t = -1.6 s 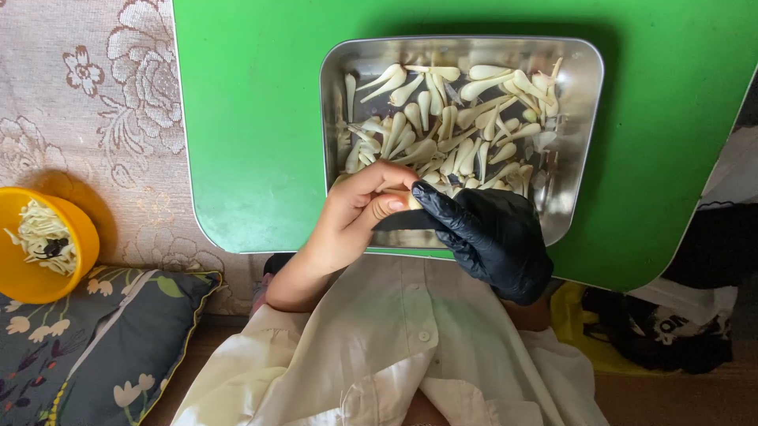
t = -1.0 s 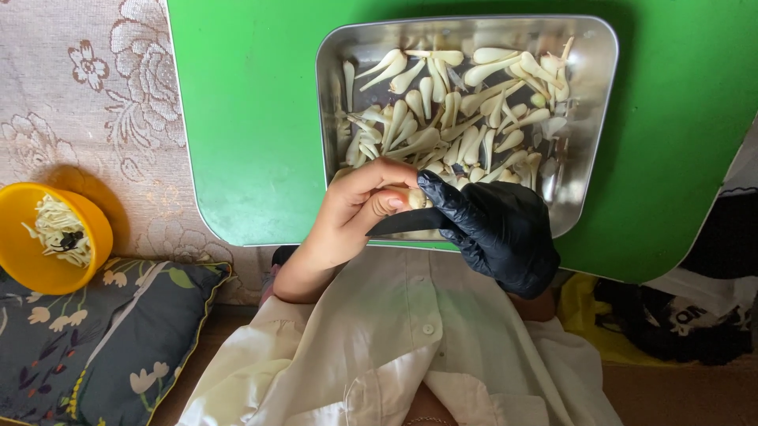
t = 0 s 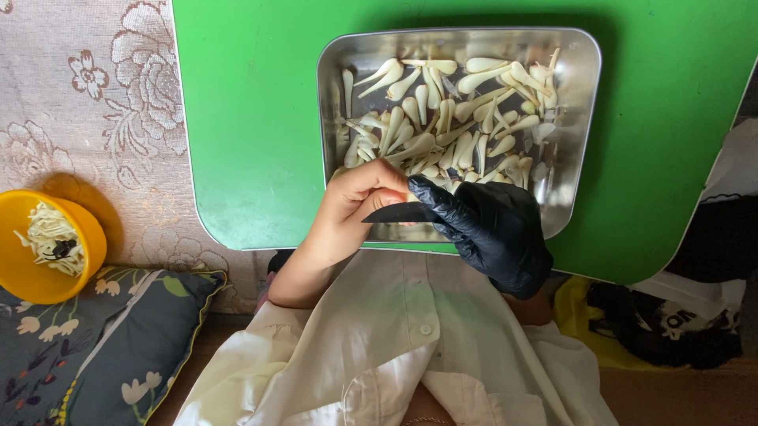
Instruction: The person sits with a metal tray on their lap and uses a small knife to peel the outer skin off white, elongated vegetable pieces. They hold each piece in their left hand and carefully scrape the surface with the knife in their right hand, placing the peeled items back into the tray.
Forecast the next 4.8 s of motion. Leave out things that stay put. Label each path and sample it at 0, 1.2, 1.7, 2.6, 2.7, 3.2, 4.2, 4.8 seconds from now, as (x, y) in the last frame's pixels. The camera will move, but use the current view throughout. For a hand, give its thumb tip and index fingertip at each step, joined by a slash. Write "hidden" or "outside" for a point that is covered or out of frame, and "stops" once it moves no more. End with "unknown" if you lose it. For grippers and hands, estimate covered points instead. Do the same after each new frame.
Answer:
small dark-bladed knife: (400, 213) (406, 222) (406, 218) (427, 202) (448, 201) (435, 208) (443, 147) (404, 187)
white elongated vegetable bulb: (412, 196) (411, 201) (414, 198) (415, 189) (402, 176) (417, 195) (436, 199) (416, 165)
left hand: (405, 194)/(417, 199) (402, 193)/(415, 194) (404, 190)/(417, 190) (401, 192)/(417, 186) (394, 180)/(410, 159) (409, 200)/(410, 191) (421, 209)/(429, 201) (410, 183)/(417, 178)
right hand: (441, 213)/(422, 182) (440, 225)/(421, 192) (438, 215)/(420, 187) (453, 212)/(434, 168) (469, 217)/(449, 166) (452, 208)/(454, 160) (437, 175)/(462, 156) (439, 203)/(442, 162)

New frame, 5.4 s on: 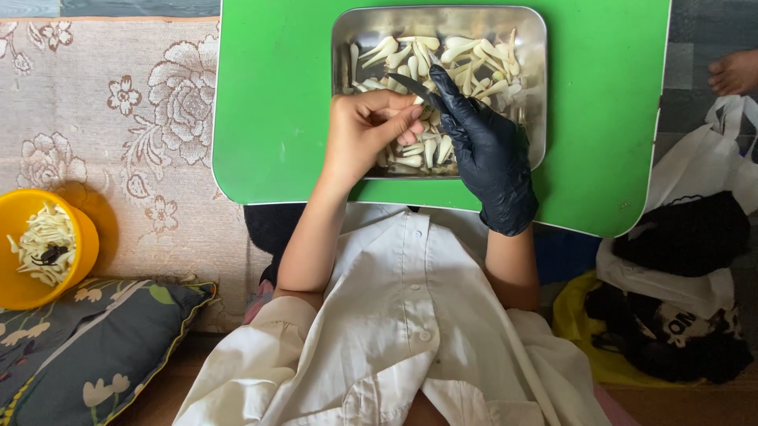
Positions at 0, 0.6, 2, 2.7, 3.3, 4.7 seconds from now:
small dark-bladed knife: (417, 89) (429, 81) (437, 60) (419, 104) (440, 101) (433, 144)
white elongated vegetable bulb: (422, 97) (425, 93) (424, 88) (423, 93) (424, 104) (422, 132)
left hand: (418, 113)/(422, 105) (417, 111)/(419, 105) (416, 111)/(416, 99) (415, 115)/(416, 111) (418, 123)/(420, 113) (413, 147)/(417, 139)
right hand: (443, 115)/(431, 82) (454, 117)/(443, 73) (443, 121)/(439, 71) (443, 127)/(436, 77) (452, 138)/(439, 88) (454, 167)/(434, 119)

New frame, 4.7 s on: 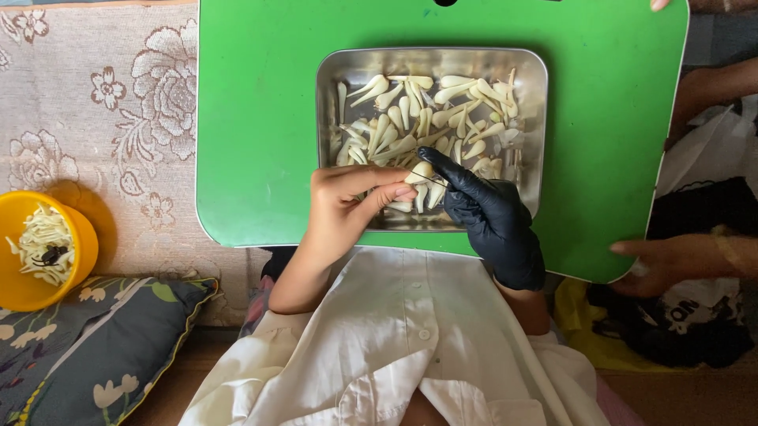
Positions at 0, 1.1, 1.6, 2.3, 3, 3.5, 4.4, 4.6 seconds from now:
small dark-bladed knife: (431, 180) (414, 166) (428, 203) (419, 184) (409, 208) (410, 200) (397, 138) (398, 150)
white elongated vegetable bulb: (419, 173) (420, 157) (420, 185) (416, 194) (416, 185) (415, 181) (408, 123) (411, 127)
left hand: (409, 189)/(413, 181) (412, 180)/(412, 176) (412, 204)/(417, 186) (417, 204)/(417, 191) (412, 207)/(413, 190) (402, 198)/(405, 194) (409, 145)/(400, 147) (406, 147)/(400, 148)
right hand: (452, 203)/(432, 155) (444, 194)/(430, 138) (449, 217)/(441, 164) (443, 195)/(437, 172) (439, 212)/(431, 171) (439, 208)/(428, 176) (437, 146)/(420, 108) (436, 157)/(422, 116)

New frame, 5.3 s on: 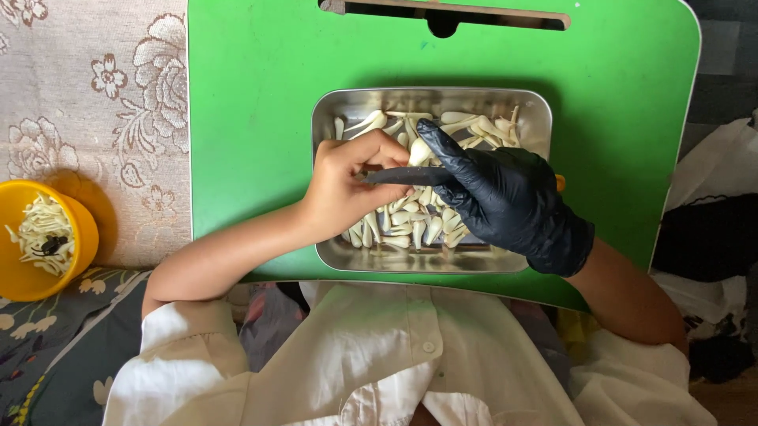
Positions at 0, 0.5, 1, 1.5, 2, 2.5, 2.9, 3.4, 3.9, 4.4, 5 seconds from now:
small dark-bladed knife: (406, 176) (411, 179) (429, 172) (417, 174) (418, 163) (434, 155) (416, 180) (415, 175) (417, 172) (418, 171) (428, 161)
white elongated vegetable bulb: (418, 153) (421, 156) (421, 157) (425, 157) (431, 148) (425, 139) (427, 154) (425, 152) (425, 152) (427, 151) (424, 171)
left hand: (407, 189)/(404, 168) (409, 189)/(404, 175) (413, 185)/(410, 173) (415, 189)/(412, 169) (411, 175)/(415, 159) (408, 166)/(422, 169) (422, 182)/(426, 178) (417, 187)/(419, 185) (415, 187)/(415, 189) (415, 188)/(419, 186) (416, 194)/(422, 189)
right hand: (442, 176)/(438, 127) (450, 184)/(434, 133) (463, 189)/(447, 134) (463, 191)/(440, 141) (453, 175)/(442, 122) (465, 179)/(455, 124) (451, 189)/(445, 131) (453, 180)/(443, 129) (458, 182)/(442, 131) (469, 189)/(443, 134) (475, 185)/(444, 143)

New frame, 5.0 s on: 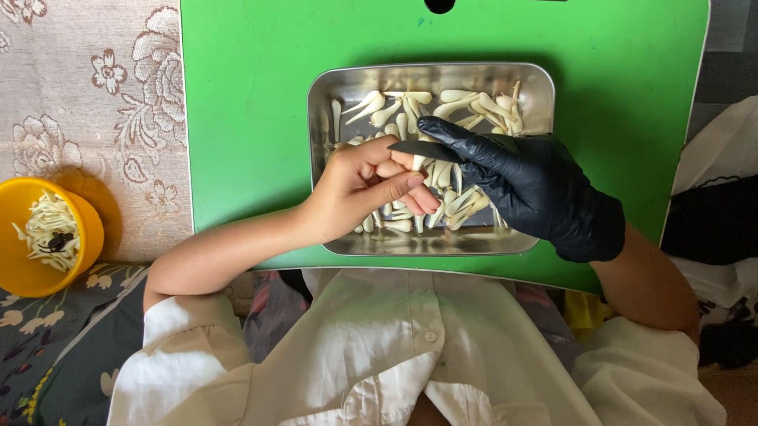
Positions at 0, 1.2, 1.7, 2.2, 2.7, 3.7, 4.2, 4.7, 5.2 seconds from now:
small dark-bladed knife: (424, 149) (425, 154) (419, 164) (424, 160) (420, 174) (429, 118) (417, 174) stops
right hand: (473, 173)/(440, 130) (476, 177)/(441, 135) (467, 182)/(434, 134) (475, 180)/(436, 137) (471, 194)/(432, 138) (486, 162)/(448, 112) (463, 182)/(435, 135) (467, 190)/(436, 134) (466, 192)/(434, 136)

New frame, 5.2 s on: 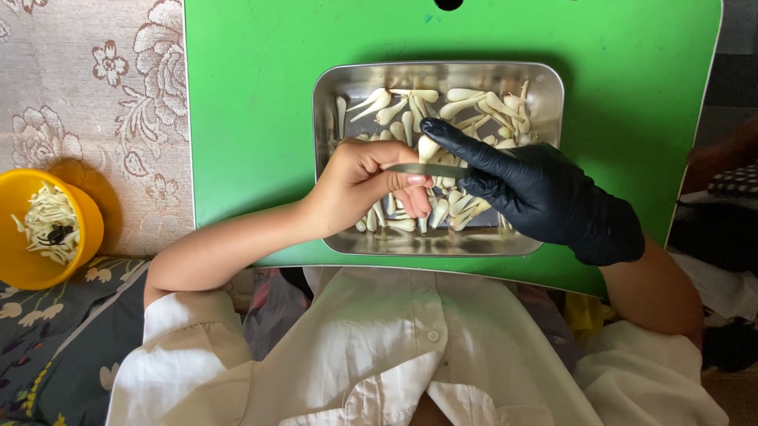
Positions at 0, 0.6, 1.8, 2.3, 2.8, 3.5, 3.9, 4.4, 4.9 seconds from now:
small dark-bladed knife: (426, 169) (431, 158) (431, 143) (428, 158) (425, 166) (429, 146) (426, 140) (423, 157) (422, 147)
left hand: (419, 179)/(425, 187) (419, 175)/(425, 186) (419, 178)/(424, 191) (417, 178)/(427, 186) (415, 174)/(424, 181) (414, 167)/(424, 175) stops
right hand: (470, 191)/(439, 134) (479, 183)/(441, 127) (487, 178)/(446, 133) (474, 181)/(440, 130) (472, 185)/(448, 117) (480, 173)/(444, 120) (479, 172)/(442, 122) (469, 180)/(444, 115) (468, 171)/(437, 122)

